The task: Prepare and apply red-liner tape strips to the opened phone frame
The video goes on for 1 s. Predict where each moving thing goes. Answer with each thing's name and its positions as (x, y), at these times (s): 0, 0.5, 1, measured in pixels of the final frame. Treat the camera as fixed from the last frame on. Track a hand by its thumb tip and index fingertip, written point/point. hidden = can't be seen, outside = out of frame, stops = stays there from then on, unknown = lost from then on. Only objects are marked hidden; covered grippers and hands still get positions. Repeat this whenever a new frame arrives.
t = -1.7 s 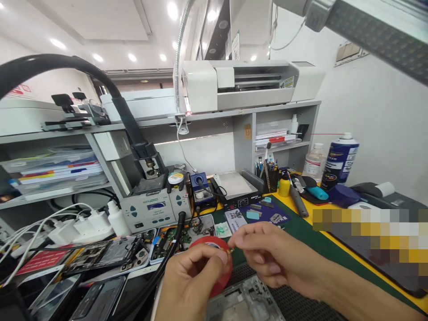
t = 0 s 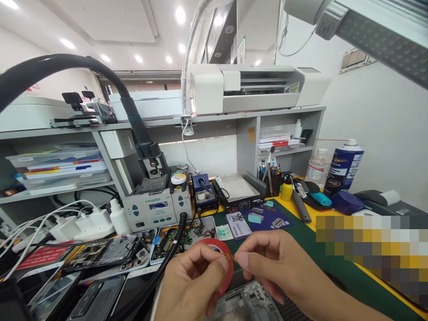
red tape roll: (214, 267) (214, 269) (207, 282)
left hand: (230, 259)/(226, 274) (230, 255)/(229, 275) (212, 241)/(213, 257)
right hand: (235, 259)/(235, 267) (231, 257)/(235, 267) (329, 273)/(325, 273)

